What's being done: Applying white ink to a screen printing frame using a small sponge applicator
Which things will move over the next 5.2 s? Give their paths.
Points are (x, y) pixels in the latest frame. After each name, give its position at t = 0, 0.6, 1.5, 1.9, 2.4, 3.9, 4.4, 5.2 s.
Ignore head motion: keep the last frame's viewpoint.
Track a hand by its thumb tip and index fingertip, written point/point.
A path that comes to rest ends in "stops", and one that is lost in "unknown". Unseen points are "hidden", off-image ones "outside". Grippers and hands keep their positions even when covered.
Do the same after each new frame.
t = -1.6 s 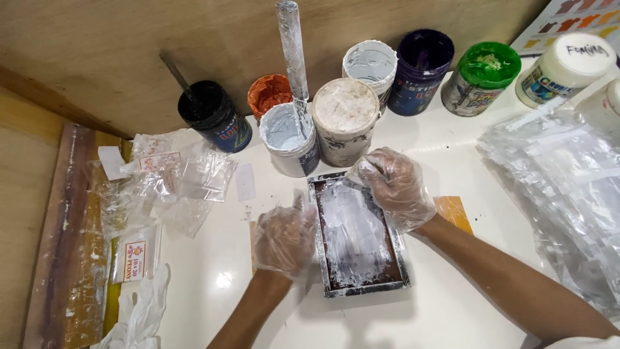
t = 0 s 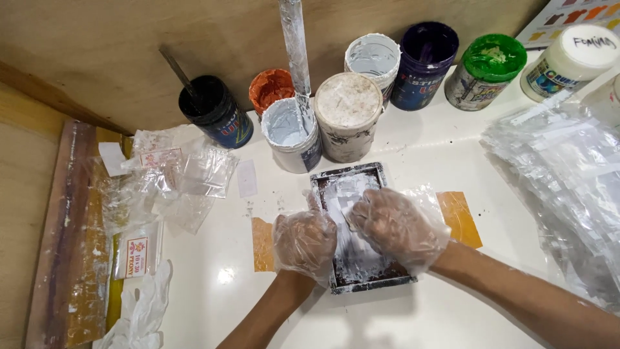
ink-stained black screen printing frame: (360, 228) (357, 229) (360, 232) (360, 231) (357, 233) (364, 225) (425, 204) (400, 224)
small sponge ink applicator: (353, 221) (362, 263) (365, 212) (349, 219) (372, 267) (374, 177) (424, 148) (406, 172)
left hand: (299, 219)/(294, 192) (322, 217)/(308, 194) (317, 198)/(317, 207) (322, 216)/(317, 205) (298, 205)/(308, 218) (300, 237)/(283, 186) (299, 237)/(281, 185) (298, 238)/(282, 190)
right hand: (369, 227)/(372, 231) (392, 271)/(362, 275) (360, 205)/(367, 219) (353, 219)/(353, 222) (381, 250)/(362, 263) (385, 194)/(400, 177) (432, 161)/(437, 151) (410, 193)/(418, 171)

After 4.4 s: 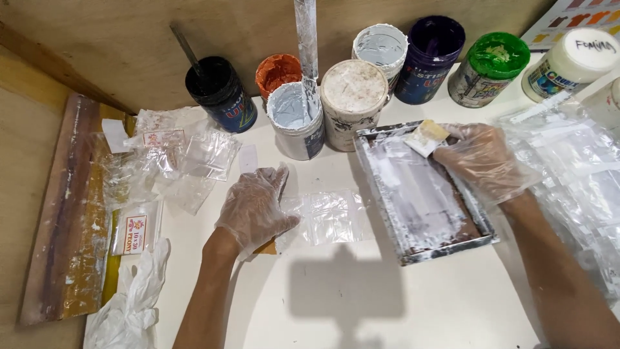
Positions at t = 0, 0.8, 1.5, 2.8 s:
ink-stained black screen printing frame: (423, 192) (398, 211) stops
small sponge ink applicator: (425, 138) (407, 161) (408, 167) (404, 170)
left hand: (299, 219)/(284, 168) (298, 219)/(285, 172) (297, 219)/(285, 173) (281, 173)/(304, 166)
right hand: (433, 150)/(438, 141) (410, 181)/(418, 162) (409, 171)/(433, 169) (401, 184)/(413, 152)

